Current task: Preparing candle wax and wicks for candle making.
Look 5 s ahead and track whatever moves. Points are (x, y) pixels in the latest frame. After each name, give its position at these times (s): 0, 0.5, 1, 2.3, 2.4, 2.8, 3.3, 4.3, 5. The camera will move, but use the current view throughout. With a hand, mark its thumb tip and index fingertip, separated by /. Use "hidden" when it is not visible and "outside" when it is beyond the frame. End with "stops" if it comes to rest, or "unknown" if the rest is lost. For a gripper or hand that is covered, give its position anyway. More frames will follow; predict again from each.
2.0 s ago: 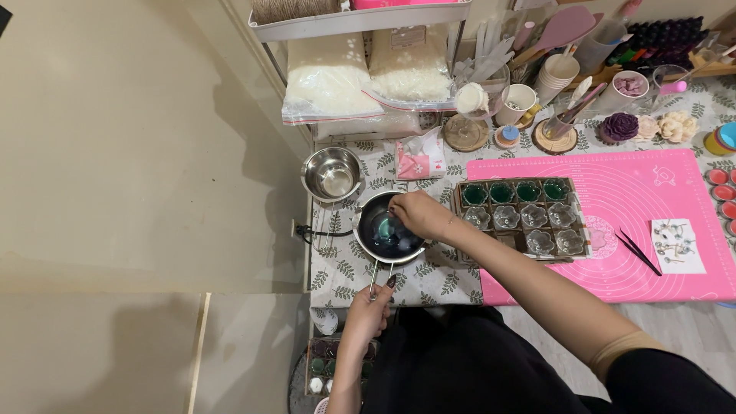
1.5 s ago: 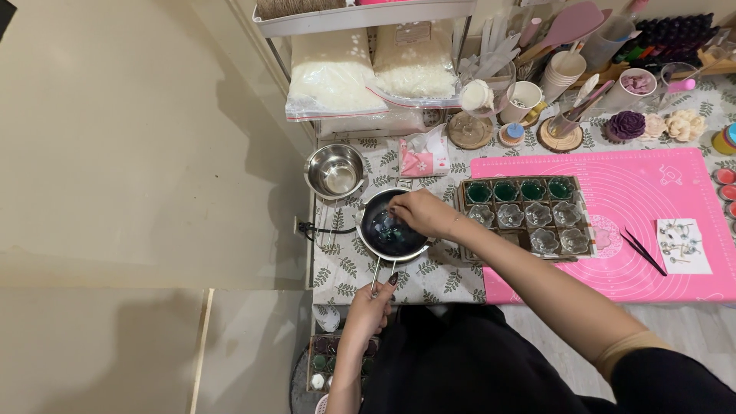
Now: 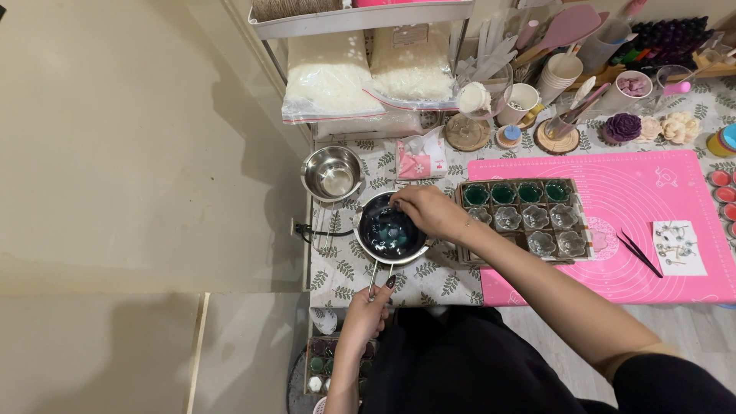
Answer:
small metal stirring spoon: (392, 212) (402, 214) (399, 228) (384, 225) (382, 226) (383, 221) (396, 219) (401, 218) (392, 224)
right hand: (399, 204)/(393, 202) (413, 211)/(407, 206) (406, 227)/(402, 221) (395, 230)/(386, 222) (394, 231)/(386, 222) (395, 226)/(387, 218) (406, 220)/(400, 213) (414, 211)/(409, 205) (401, 224)/(395, 221)

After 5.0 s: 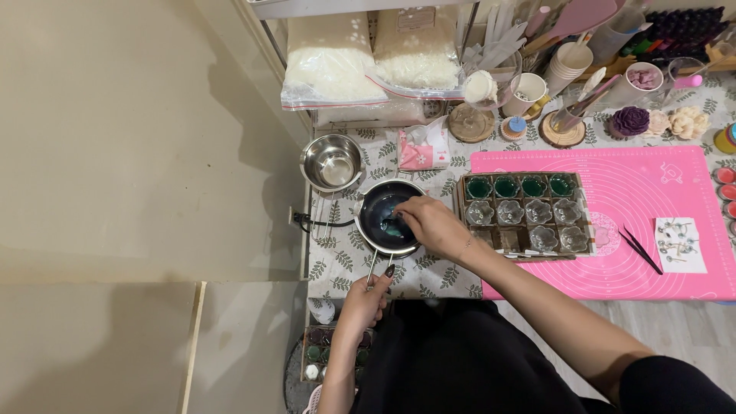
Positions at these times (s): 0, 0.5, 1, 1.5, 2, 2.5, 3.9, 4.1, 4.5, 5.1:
small metal stirring spoon: (394, 215) (389, 216) (386, 210) (420, 209) (404, 199) (403, 198) (385, 201) (399, 206) (391, 199) (401, 203)
right hand: (404, 215)/(397, 212) (402, 216)/(395, 211) (399, 213)/(390, 206) (431, 206)/(426, 200) (407, 198)/(404, 194) (407, 196)/(403, 191) (393, 201)/(390, 196) (402, 202)/(400, 200) (395, 199)/(391, 195) (402, 195)/(401, 193)

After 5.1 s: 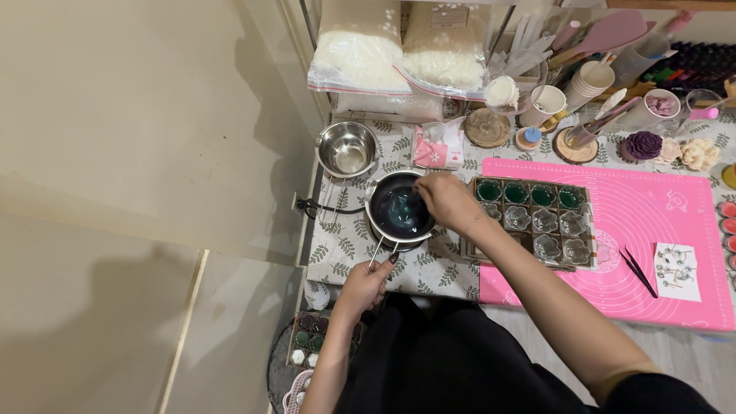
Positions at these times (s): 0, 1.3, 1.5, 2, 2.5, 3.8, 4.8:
small metal stirring spoon: (414, 195) (399, 200) (417, 192) (419, 196) (410, 192) (421, 199) (419, 185)

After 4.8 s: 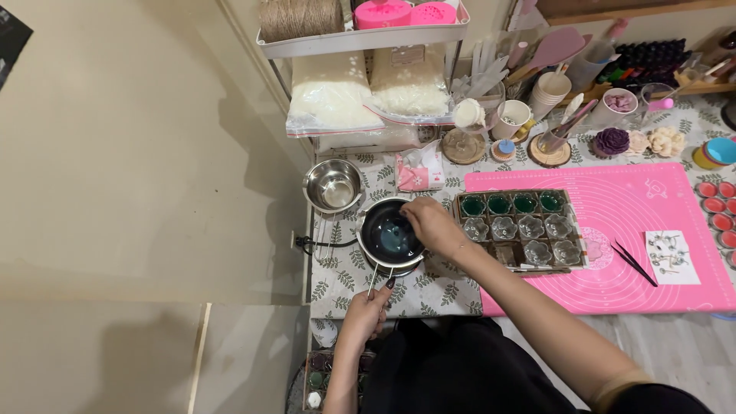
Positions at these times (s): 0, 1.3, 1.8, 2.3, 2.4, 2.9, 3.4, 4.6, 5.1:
small metal stirring spoon: (403, 215) (408, 230) (405, 216) (393, 218) (399, 217) (409, 224) (404, 243) (395, 235) (405, 239)
right hand: (407, 215)/(405, 211) (415, 221)/(411, 220) (411, 213)/(405, 208) (402, 218)/(398, 212) (405, 216)/(400, 209) (415, 222)/(413, 217) (409, 243)/(405, 239) (401, 233)/(397, 230) (409, 238)/(408, 236)

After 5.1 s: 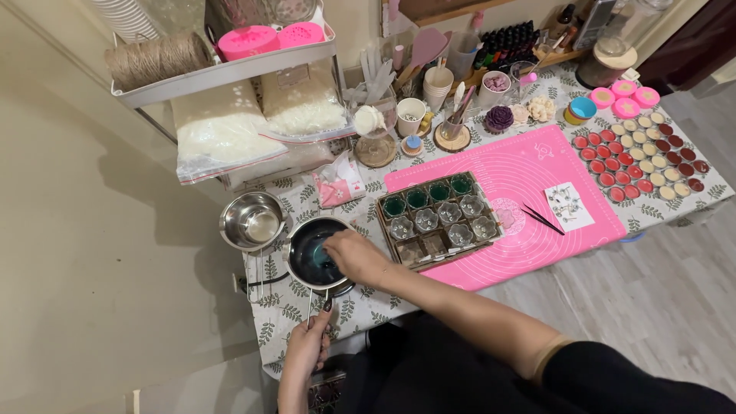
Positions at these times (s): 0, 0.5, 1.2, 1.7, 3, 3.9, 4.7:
small metal stirring spoon: (324, 252) (324, 251) (310, 239) (306, 239) (323, 243) (316, 230) (303, 247)
right hand: (328, 250)/(327, 249) (327, 251)/(326, 250) (317, 237)/(315, 234) (313, 236)/(308, 232) (325, 236)/(324, 235) (319, 226)/(319, 224) (305, 242)/(303, 239)

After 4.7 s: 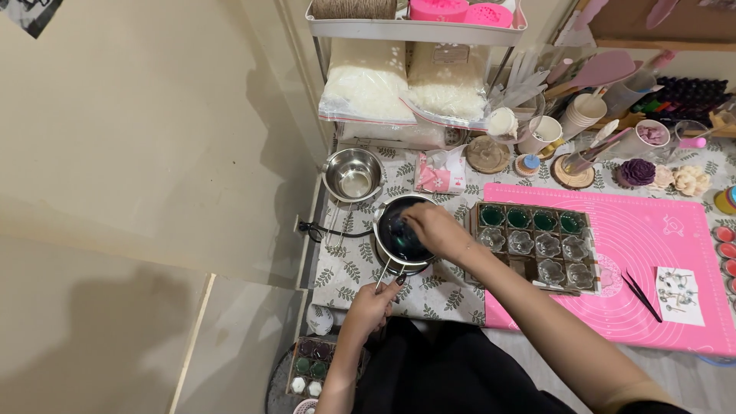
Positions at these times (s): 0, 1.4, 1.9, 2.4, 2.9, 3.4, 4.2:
small metal stirring spoon: (403, 222) (417, 222) (418, 225) (422, 222) (428, 219) (427, 216) (409, 213)
right hand: (408, 218)/(405, 215) (420, 217)/(417, 214) (422, 216)/(420, 214) (426, 218)/(423, 216) (430, 215)/(427, 213) (427, 213)/(426, 212) (418, 212)/(414, 207)

